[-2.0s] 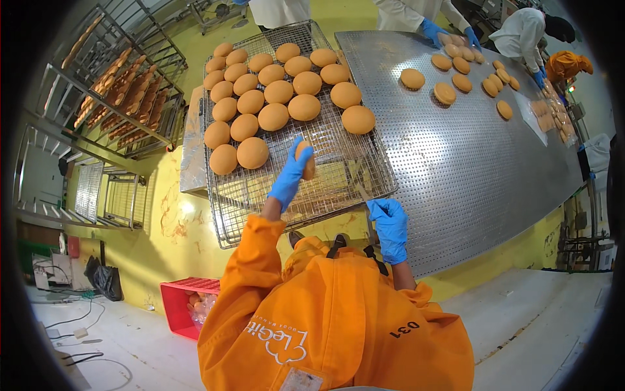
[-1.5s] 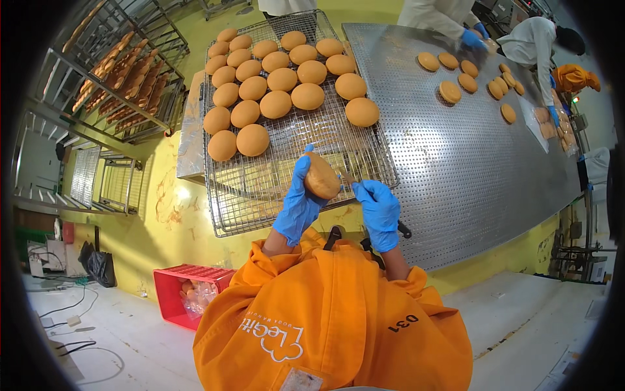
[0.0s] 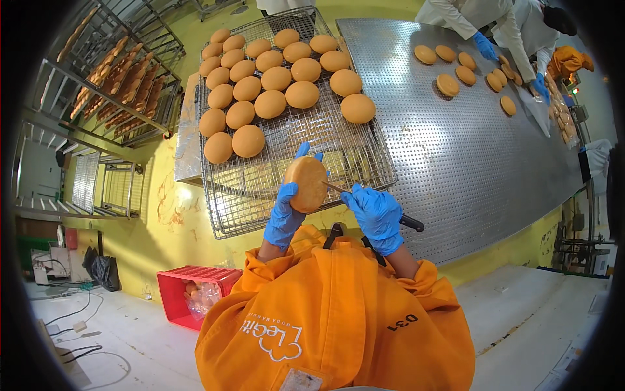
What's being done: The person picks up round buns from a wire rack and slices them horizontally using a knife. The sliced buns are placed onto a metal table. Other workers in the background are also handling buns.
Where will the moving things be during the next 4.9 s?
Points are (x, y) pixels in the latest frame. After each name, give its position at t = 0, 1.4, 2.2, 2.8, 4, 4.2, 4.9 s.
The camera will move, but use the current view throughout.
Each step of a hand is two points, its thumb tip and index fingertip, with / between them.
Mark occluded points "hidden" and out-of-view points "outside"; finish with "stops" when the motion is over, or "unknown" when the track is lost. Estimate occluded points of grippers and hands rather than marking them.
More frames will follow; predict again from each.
black-handled knife: (371, 203) (352, 205) (367, 213) (373, 190) (359, 201) (353, 203) (371, 198)
round golden bun: (306, 184) (321, 190) (303, 181) (398, 117) (421, 66) stops
round golden bun: (248, 141) (248, 141) (248, 141) (248, 141) (311, 190) (312, 191) (301, 190)
left hand: (295, 184)/(306, 148) (294, 174)/(323, 154) (273, 170)/(304, 150) (297, 116)/(284, 97) (296, 190)/(305, 154) (302, 193)/(307, 155) (273, 174)/(297, 154)
right hand: (345, 198)/(354, 191) (332, 197)/(340, 193) (338, 206)/(347, 200) (371, 197)/(375, 197) (331, 192)/(337, 188) (334, 193)/(342, 190) (345, 195)/(343, 191)

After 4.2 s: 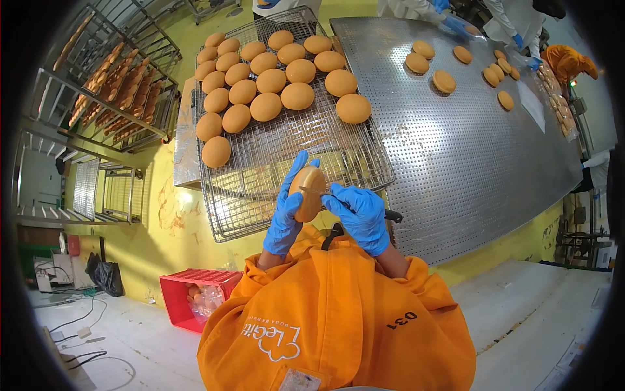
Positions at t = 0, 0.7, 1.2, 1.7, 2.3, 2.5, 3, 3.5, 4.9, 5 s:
black-handled knife: (350, 203) (368, 198) (368, 202) (348, 206) (346, 196) (342, 200) (368, 199) (364, 192) (310, 161) (297, 183)
round golden bun: (308, 193) (297, 192) (299, 198) (304, 201) (299, 197) (302, 200) (300, 201) (293, 197) (441, 77) (441, 77)
round golden bun: (216, 152) (216, 152) (216, 152) (216, 152) (216, 152) (216, 152) (216, 152) (216, 152) (237, 160) (245, 156)
left hand: (297, 195)/(302, 157) (268, 177)/(293, 156) (273, 179)/(300, 163) (315, 222)/(296, 166) (324, 212)/(284, 168) (308, 218)/(294, 166) (316, 229)/(300, 166) (255, 185)/(308, 170) (207, 163)/(244, 140) (214, 158)/(249, 136)
right hand: (329, 194)/(338, 191) (342, 196)/(339, 192) (338, 204)/(345, 196) (326, 202)/(330, 196) (327, 194)/(331, 186) (325, 199)/(329, 188) (339, 203)/(350, 193) (345, 189)/(346, 179) (307, 168)/(302, 176) (288, 175)/(291, 175)

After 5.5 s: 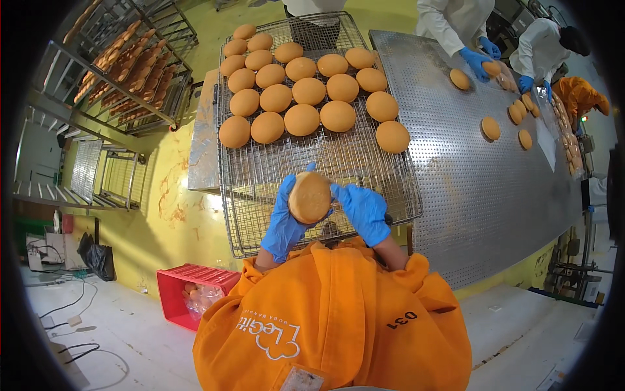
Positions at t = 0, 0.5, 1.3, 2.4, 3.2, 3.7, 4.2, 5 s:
black-handled knife: (350, 199) (351, 195) (360, 206) (349, 209) (407, 208) (348, 204) (348, 205) (354, 201)
round golden bun: (310, 197) (311, 197) (301, 193) (318, 196) (491, 141) stops
round golden bun: (268, 127) (268, 127) (268, 127) (268, 127) (275, 134) (312, 188) (332, 201) (311, 191)
left hand: (288, 175)/(314, 170) (293, 177)/(309, 166) (271, 175)/(295, 162) (292, 176)/(313, 164) (294, 146)/(274, 117) (274, 176)/(303, 154) (305, 189)/(323, 165) (281, 178)/(311, 170)
right hand: (328, 195)/(343, 203) (335, 190)/(346, 202) (338, 202)/(355, 211) (333, 203)/(346, 207) (414, 186)/(403, 181) (339, 204)/(339, 193) (346, 195)/(351, 201) (343, 205)/(355, 193)

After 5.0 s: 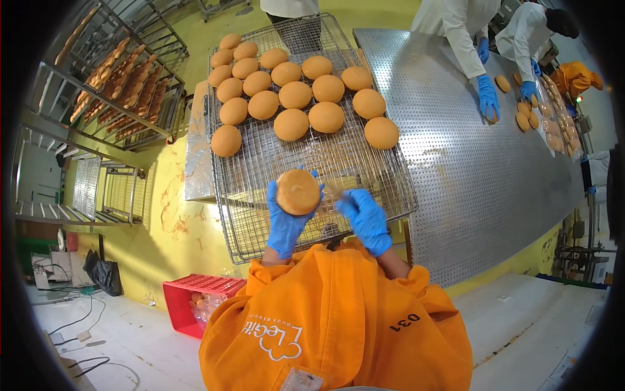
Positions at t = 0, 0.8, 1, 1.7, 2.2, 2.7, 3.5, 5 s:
black-handled knife: (348, 200) (369, 200) (327, 213) (329, 216) (345, 216) (368, 223) (375, 195) (386, 197)
round golden bun: (298, 192) (487, 124) stops
round golden bun: (226, 141) (261, 162) (284, 181) (305, 203) (319, 204) (324, 197) (346, 187) (482, 142)
round golden bun: (382, 133) (382, 133) (382, 133) (382, 133) (382, 133) (382, 133) (382, 133) (347, 195)
left hand: (274, 182)/(303, 172) (231, 155)/(267, 139) (251, 177)/(282, 154) (305, 218)/(298, 173) (319, 216)/(299, 175) (288, 196)/(305, 167) (329, 178)/(333, 160) (329, 172)/(351, 171)
right hand: (337, 205)/(348, 192) (375, 186)/(361, 194) (321, 202)/(325, 203) (318, 210)/(331, 215) (338, 205)/(349, 213) (354, 218)/(368, 221) (375, 187)/(373, 191) (365, 194)/(377, 200)

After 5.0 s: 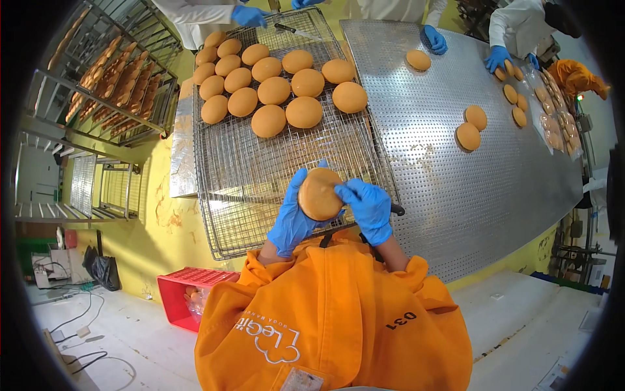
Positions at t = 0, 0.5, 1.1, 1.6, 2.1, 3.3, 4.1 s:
black-handled knife: (359, 196) (359, 202) (358, 198) (342, 211) (349, 203) (365, 197) (365, 195)
round golden bun: (320, 194) (314, 194) (303, 188) (278, 188) (285, 195) (296, 199) (295, 197)
left hand: (299, 171)/(325, 168) (303, 175)/(312, 166) (283, 181)/(291, 160) (251, 197)/(256, 163) (255, 198)/(269, 156) (309, 212)/(309, 166) (312, 213)/(311, 166)
right hand: (336, 193)/(350, 199) (332, 201)/(349, 204) (338, 193)/(348, 198) (329, 207)/(336, 209) (330, 202)/(341, 209) (338, 204)/(362, 206) (339, 199)/(364, 204)

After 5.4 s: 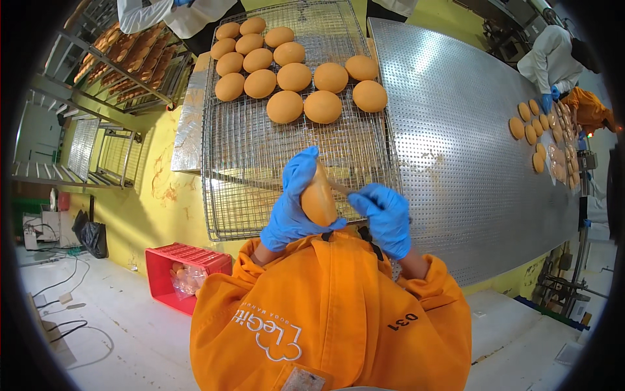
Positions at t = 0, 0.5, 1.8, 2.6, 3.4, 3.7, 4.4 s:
black-handled knife: (359, 197) (362, 213) (366, 199) (394, 198) (383, 189) (379, 193) (375, 188)
round golden bun: (318, 194) (316, 185) (476, 94) stops
round golden bun: (284, 107) (284, 107) (296, 126) (316, 175) (327, 181) (317, 182) (320, 181)
left hand: (343, 225)/(306, 152) (324, 213)/(306, 139) (279, 114)/(298, 110) (345, 213)/(317, 128) (344, 216)/(328, 144) (329, 212)/(325, 143) (293, 166)/(326, 153)
right hand: (349, 200)/(360, 203) (338, 200)/(355, 207) (373, 190)/(351, 193) (353, 195)/(362, 150) (370, 183)/(387, 188) (367, 189)/(387, 197) (360, 185)/(368, 192)

